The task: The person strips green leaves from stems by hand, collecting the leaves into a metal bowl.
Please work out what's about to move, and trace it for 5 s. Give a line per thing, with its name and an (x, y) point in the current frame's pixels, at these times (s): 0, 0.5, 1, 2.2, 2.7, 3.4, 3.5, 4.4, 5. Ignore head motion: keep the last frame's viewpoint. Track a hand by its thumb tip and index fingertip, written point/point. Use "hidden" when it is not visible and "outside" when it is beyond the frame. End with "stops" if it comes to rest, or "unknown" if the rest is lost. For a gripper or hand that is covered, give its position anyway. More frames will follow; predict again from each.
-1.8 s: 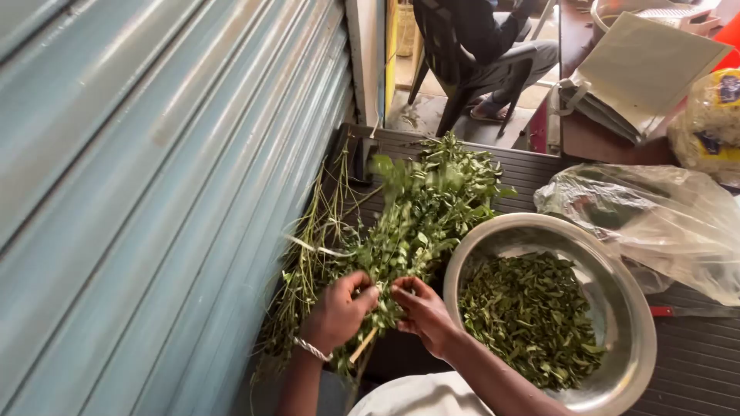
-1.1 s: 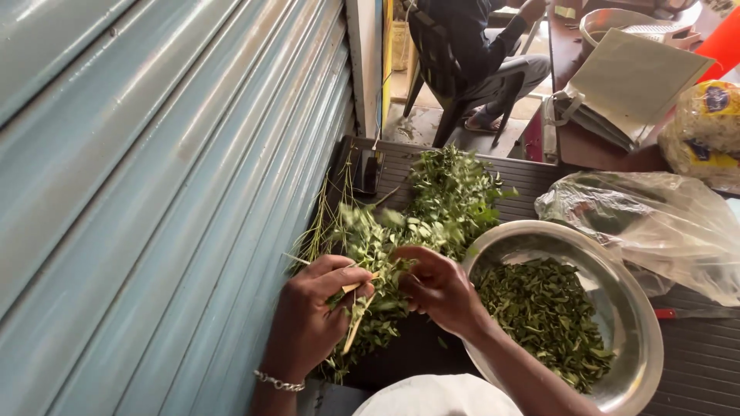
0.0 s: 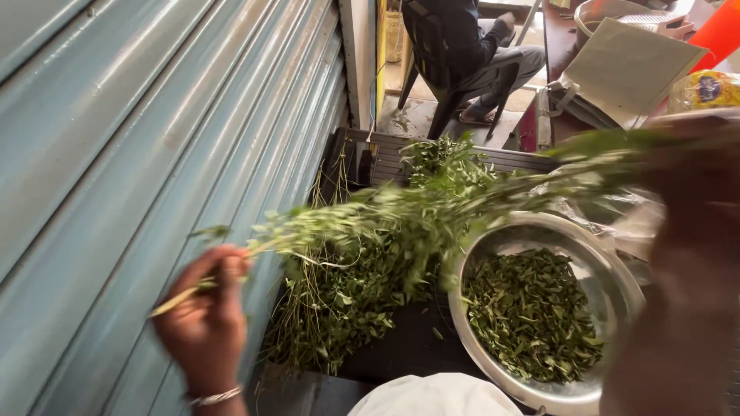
leafy curry branch: (318, 229) (65, 110) (394, 186) (591, 228) (554, 297) (563, 299) (548, 302) (468, 304) (475, 342)
leafy curry branch: (532, 185) (445, 179) (425, 223) (425, 223) hidden hidden hidden hidden hidden
thin white tie strip: (324, 262) (248, 327) hidden (363, 236) (347, 234) stops
left hand: (230, 260)/(226, 247) (101, 258)/(77, 251) (280, 159)/(273, 150) (354, 228)/(355, 231) (459, 214)/(463, 211) (600, 202)/(596, 206) (593, 212)/(588, 215) (546, 251)/(543, 265) (576, 278)/(564, 279)
right hand: (580, 238)/(609, 188) (429, 345)/(415, 329) (389, 310)/(384, 309) (642, 246)/(642, 242) (566, 254)/(575, 243) (601, 258)/(597, 251) (581, 262)/(579, 246) (576, 294)/(564, 275) (564, 293)/(542, 291)

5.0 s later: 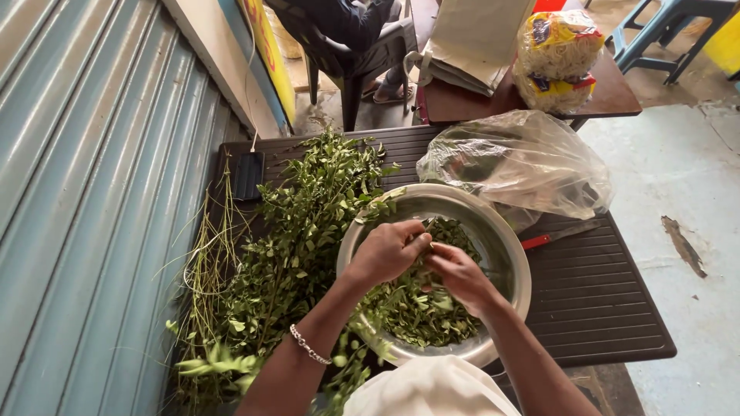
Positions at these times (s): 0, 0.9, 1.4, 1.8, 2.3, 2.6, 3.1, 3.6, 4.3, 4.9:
leafy curry branch: (353, 318) (322, 303) (347, 304) (358, 311) (266, 321) (310, 316) (370, 307) (397, 295) (414, 288) (379, 285)
left hand: (428, 236)/(424, 239) (315, 179)/(321, 194) (403, 220)/(401, 235) (390, 218)/(387, 229) (262, 222)/(250, 242) (303, 214)/(301, 242) (392, 230)/(387, 232) (406, 199)/(404, 207) (413, 198)/(415, 203) (382, 184)/(376, 190)
right hand: (429, 252)/(414, 254) (443, 277)/(441, 291) (427, 256)/(418, 257) (428, 256)/(434, 274) (440, 300)/(428, 288) (422, 270)/(428, 263) (411, 262)/(405, 251) (410, 229)/(399, 238) (420, 240)/(414, 239) (413, 243)/(413, 229)

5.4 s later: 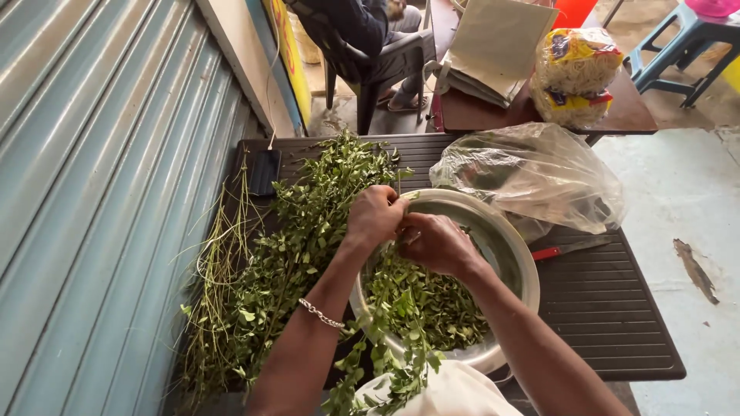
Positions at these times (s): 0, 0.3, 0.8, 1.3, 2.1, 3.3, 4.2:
leafy curry branch: (391, 300) (390, 301) (393, 305) (351, 295) (393, 292) (380, 275) (385, 278)
left hand: (405, 200)/(398, 204) (403, 202)/(397, 207) (406, 210)/(400, 213) (335, 197)/(337, 207) (400, 191)/(401, 201) (342, 166)/(353, 169) (369, 167)/(380, 172)
right hand: (398, 247)/(395, 235) (392, 238)/(395, 236) (401, 236)/(408, 247) (431, 283)/(438, 292) (414, 261)/(400, 250) (412, 264)/(418, 269) (405, 287)/(379, 276)

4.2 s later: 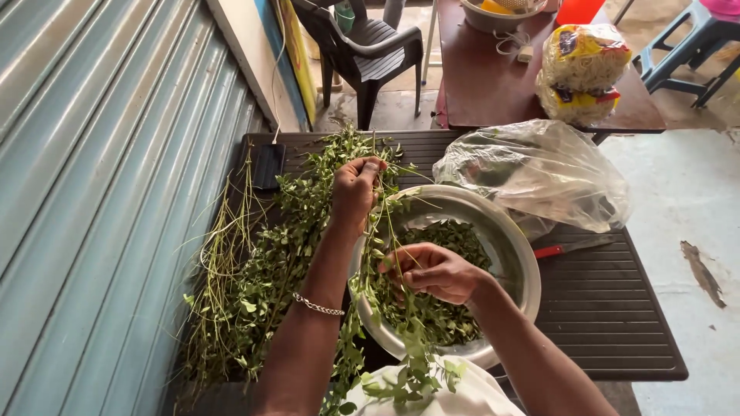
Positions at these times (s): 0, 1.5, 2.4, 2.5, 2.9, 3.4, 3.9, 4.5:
leafy curry branch: (387, 272) (317, 258) (370, 257) (373, 261) (388, 266) (382, 256) (387, 268) (377, 256)
left hand: (374, 161)/(384, 166) (262, 149)/(273, 157) (359, 194)/(374, 206) (354, 193)/(369, 204) (383, 213)/(382, 218) (360, 205)/(373, 211) (383, 206)/(391, 210) (349, 190)/(367, 196)
right hand: (407, 280)/(381, 269) (453, 292)/(451, 274) (386, 285)/(385, 288) (388, 274)/(387, 272) (396, 272)/(389, 266) (403, 267)/(407, 280) (408, 273)/(410, 285) (430, 267)/(423, 259)

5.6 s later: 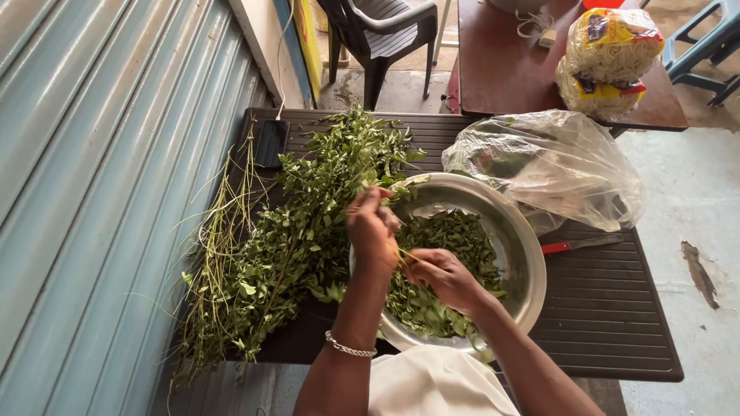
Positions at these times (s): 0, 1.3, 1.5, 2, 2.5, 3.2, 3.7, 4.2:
leafy curry branch: (395, 248) (362, 229) (364, 234) (325, 231) (340, 228) (304, 250) (412, 249) (413, 236)
left hand: (373, 188)/(386, 195) (324, 171)/(340, 174) (331, 173)/(347, 178) (283, 191)/(289, 193) (290, 185)/(304, 186) (247, 199)/(252, 199) (428, 227)/(424, 256) (428, 207)/(410, 190)
right hand: (410, 268)/(410, 278) (426, 273)/(419, 261) (407, 272)/(407, 275) (469, 316)/(471, 330) (415, 258)/(405, 244) (457, 297)/(461, 269) (433, 251)/(432, 218) (415, 257)/(410, 246)

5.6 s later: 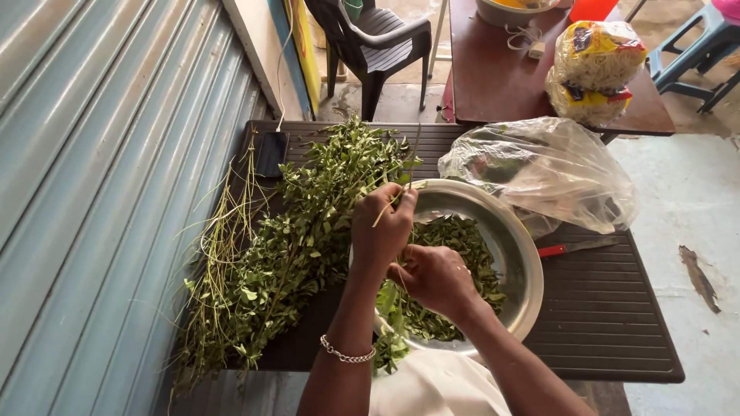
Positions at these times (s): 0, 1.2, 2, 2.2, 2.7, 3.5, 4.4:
leafy curry branch: (399, 248) (370, 218) (388, 251) (328, 245) (389, 235) (337, 248) (407, 225)
left hand: (410, 188)/(406, 197) (332, 133)/(345, 145) (342, 165)/(360, 184) (251, 171)/(272, 178) (363, 161)/(369, 181) (271, 174)/(284, 183) (396, 195)/(383, 188)
right hand: (393, 271)/(399, 260) (447, 252)/(433, 234) (403, 250)/(414, 254) (442, 287)/(445, 298) (423, 246)/(419, 227) (464, 283)/(455, 262) (427, 263)/(423, 255)

